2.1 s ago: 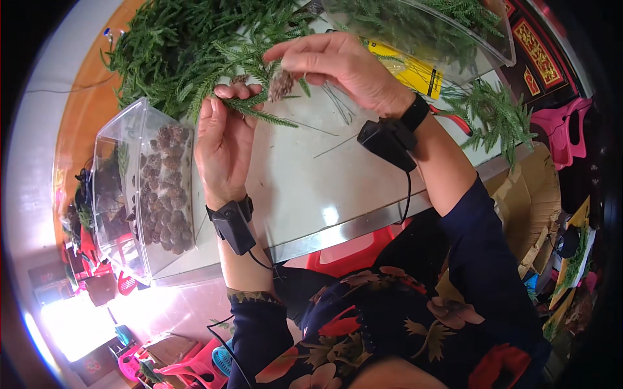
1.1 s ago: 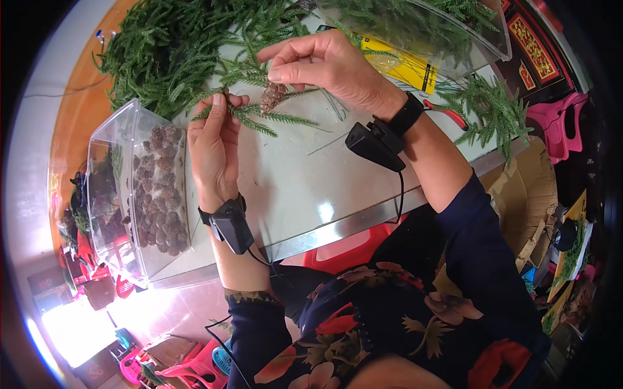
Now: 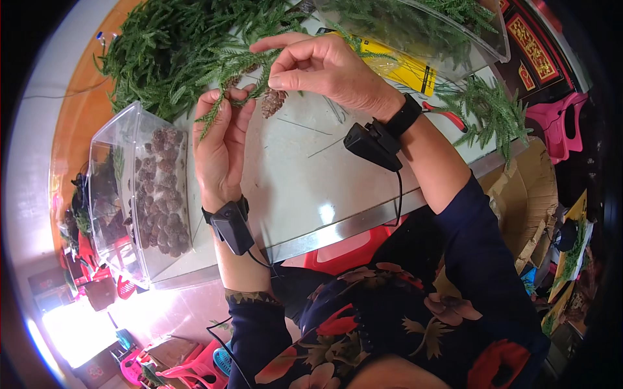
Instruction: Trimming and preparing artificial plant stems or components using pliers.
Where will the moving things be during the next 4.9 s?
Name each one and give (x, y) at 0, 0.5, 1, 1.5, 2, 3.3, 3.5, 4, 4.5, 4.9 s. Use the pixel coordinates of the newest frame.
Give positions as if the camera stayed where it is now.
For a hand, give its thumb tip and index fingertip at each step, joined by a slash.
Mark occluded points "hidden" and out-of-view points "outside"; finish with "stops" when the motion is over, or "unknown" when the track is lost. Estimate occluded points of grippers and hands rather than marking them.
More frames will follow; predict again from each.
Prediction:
green artificial pine sprig: (237, 92) (235, 94) (241, 97) (244, 100) (238, 108) (246, 94) (247, 91) (244, 96) stops
small brown pine cone: (274, 101) (279, 93) (281, 113) (283, 122) (280, 82) (271, 100) (273, 103) (272, 111) (276, 108) (278, 106)
left hand: (222, 104)/(221, 94) (220, 108)/(220, 94) (215, 97)/(215, 81) (224, 98)/(227, 89) (196, 110)/(205, 101) (228, 99)/(220, 88) (227, 100)/(222, 88) (216, 102)/(224, 99) (223, 100)/(235, 93) (216, 100)/(236, 86)
right hand: (278, 84)/(275, 85) (285, 68)/(280, 77) (282, 91)/(283, 98) (281, 109)/(286, 109) (283, 69)/(280, 75) (269, 83)/(271, 86) (271, 89)/(273, 90) (271, 96)/(273, 96) (272, 97)/(273, 94) (275, 91)/(279, 91)

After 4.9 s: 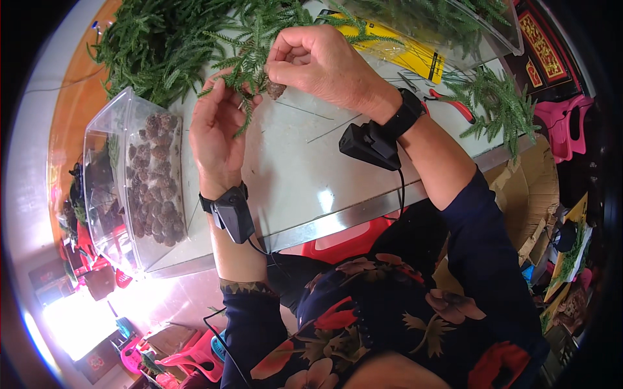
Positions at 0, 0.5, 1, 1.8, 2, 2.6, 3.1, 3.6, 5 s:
green artificial pine sprig: (245, 78) (240, 78) (235, 82) (231, 86) (229, 81) (247, 69) (251, 67) (251, 64) (252, 71)
small brown pine cone: (275, 88) (278, 85) (290, 55) (296, 33) (289, 39) (276, 86) (278, 91) (278, 97) hidden
left hand: (210, 83)/(232, 67) (208, 81)/(225, 71) (196, 85)/(213, 82) (193, 86)/(214, 75) (200, 85)/(213, 76) (224, 85)/(227, 71) (228, 84)/(229, 72) (232, 82)/(234, 72) (232, 85)/(238, 73)
right hand: (273, 72)/(277, 72) (274, 66)/(279, 68) (287, 34)/(287, 43) (299, 6)/(298, 19) (290, 16)/(290, 27) (270, 70)/(275, 72) (271, 74)/(279, 73) (268, 79)/(277, 76) (258, 89)/(271, 66)

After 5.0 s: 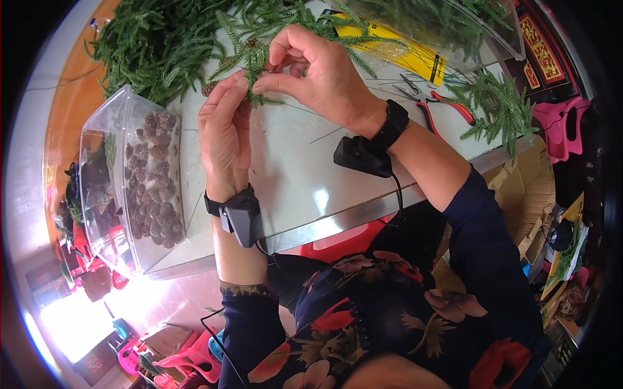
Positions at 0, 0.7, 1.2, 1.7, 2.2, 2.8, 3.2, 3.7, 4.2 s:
green artificial pine sprig: (255, 70) (260, 68) (258, 68) (258, 73) (263, 74) (270, 80) (290, 85) (304, 87) (296, 83)
left hand: (234, 84)/(240, 72) (243, 83)/(246, 73) (259, 82)/(255, 77) (260, 84)/(254, 81) (262, 85)/(260, 84) (272, 85)/(267, 80) (276, 82)/(278, 82) (280, 85)/(284, 79) (267, 83)/(269, 75)
right hand: (261, 88)/(275, 66) (267, 89)/(255, 36) (269, 89)/(257, 42) (267, 94)/(258, 47) (268, 78)/(266, 62) (267, 75)/(272, 70) (285, 70)/(282, 66) (352, 47)/(351, 33) (437, 131)/(435, 89)

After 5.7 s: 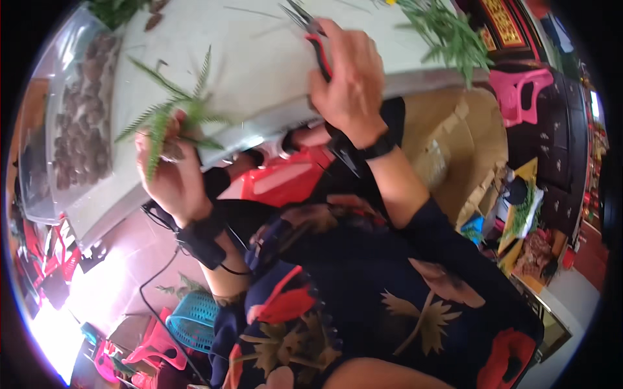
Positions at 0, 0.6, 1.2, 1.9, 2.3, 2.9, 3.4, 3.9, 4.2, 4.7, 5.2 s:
green artificial pine sprig: (180, 107) (194, 111) (196, 112) (185, 116) (158, 88) (177, 112) (180, 109) (168, 98) (175, 101) (241, 85) (263, 84)
small brown pine cone: (171, 152) (187, 153) (187, 154) (172, 159) (137, 136) (157, 161) (165, 156) (146, 145) (153, 146) (218, 116) (232, 120)
red and black needle-nose pliers: (317, 39) (322, 44) (323, 45) (324, 49) (325, 48) (327, 46) (331, 43) (333, 58) (335, 66) (357, 35) (324, 51)
left hand: (139, 148)/(143, 136) (156, 145)/(152, 132) (157, 145)/(155, 132) (143, 150)/(146, 138) (116, 142)/(123, 128) (130, 161)/(132, 132) (133, 155)/(138, 132) (123, 139)/(132, 119) (137, 140)/(143, 128) (195, 92)/(199, 87) (216, 85)/(221, 78)
right hand: (330, 64)/(328, 19) (333, 78)/(337, 26) (331, 77)/(334, 28) (329, 77)/(334, 32) (331, 54)/(350, 9) (328, 64)/(346, 14) (328, 59)/(350, 18) (331, 60)/(351, 9) (328, 57)/(350, 17) (349, 60)/(344, 28) (352, 62)/(325, 33)

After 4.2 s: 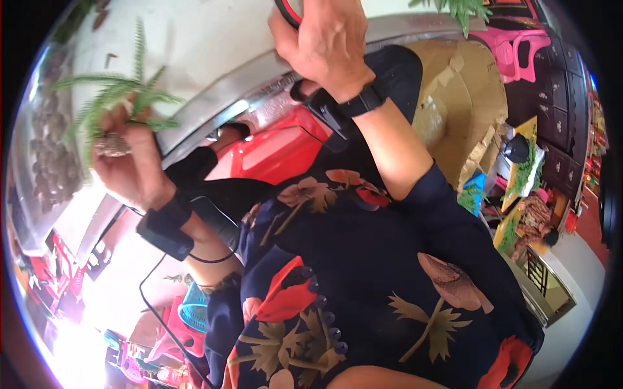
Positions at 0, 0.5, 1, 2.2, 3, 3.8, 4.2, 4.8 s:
green artificial pine sprig: (127, 92) (181, 55) (194, 44) (188, 61) (143, 51) (191, 114) (158, 74) (209, 132)
small brown pine cone: (112, 145) (162, 95) (166, 95) (151, 105) (150, 102) (147, 151) (154, 125) (150, 163)
red and black needle-nose pliers: (289, 10) outside outside outside (183, 32) (195, 20) (202, 24) (180, 30)
left hand: (95, 144)/(99, 129) (132, 77)/(138, 70) (139, 62)/(146, 53) (129, 81)/(132, 74) (130, 72)/(136, 74) (112, 122)/(125, 105) (135, 87)/(139, 81) (128, 133)/(128, 108)
right hand: (286, 6)/outside (307, 1)/outside outside outside (219, 42)/(223, 14) (221, 39)/(193, 19) (244, 30)/(221, 7) (205, 39)/(147, 33)

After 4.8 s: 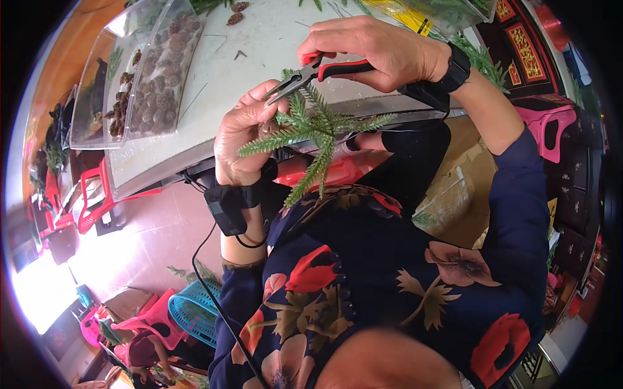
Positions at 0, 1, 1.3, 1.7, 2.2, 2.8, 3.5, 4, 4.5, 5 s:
green artificial pine sprig: (313, 126) (314, 116) (320, 127) (300, 88) (304, 78) (313, 83) (304, 75) (309, 75) (312, 81) (311, 85)
small brown pine cone: (270, 128) (281, 122) (283, 130) (282, 107) (288, 102) (295, 96) (290, 90) (294, 92) (294, 98) (293, 101)
red and black needle-nose pliers: (320, 67) (333, 66) (334, 67) (322, 64) (333, 70) (337, 60) (334, 60) (344, 57) (337, 65) (338, 72)
left hand: (266, 104)/(270, 91) (277, 94)/(282, 91) (281, 99)/(287, 99) (284, 77)/(287, 74) (285, 76)/(286, 72) (289, 76)/(294, 70) (283, 71)/(286, 62) (287, 70)/(292, 65) (288, 73)/(291, 68) (289, 76)/(290, 70)
right hand: (329, 77)/(306, 59) (346, 74)/(325, 52) (341, 76)/(329, 59) (343, 76)/(342, 62) (349, 87)/(352, 72) (358, 70)/(356, 56) (362, 81)/(345, 60) (365, 86)/(347, 67) (361, 90)/(345, 75) (367, 101)/(341, 81)

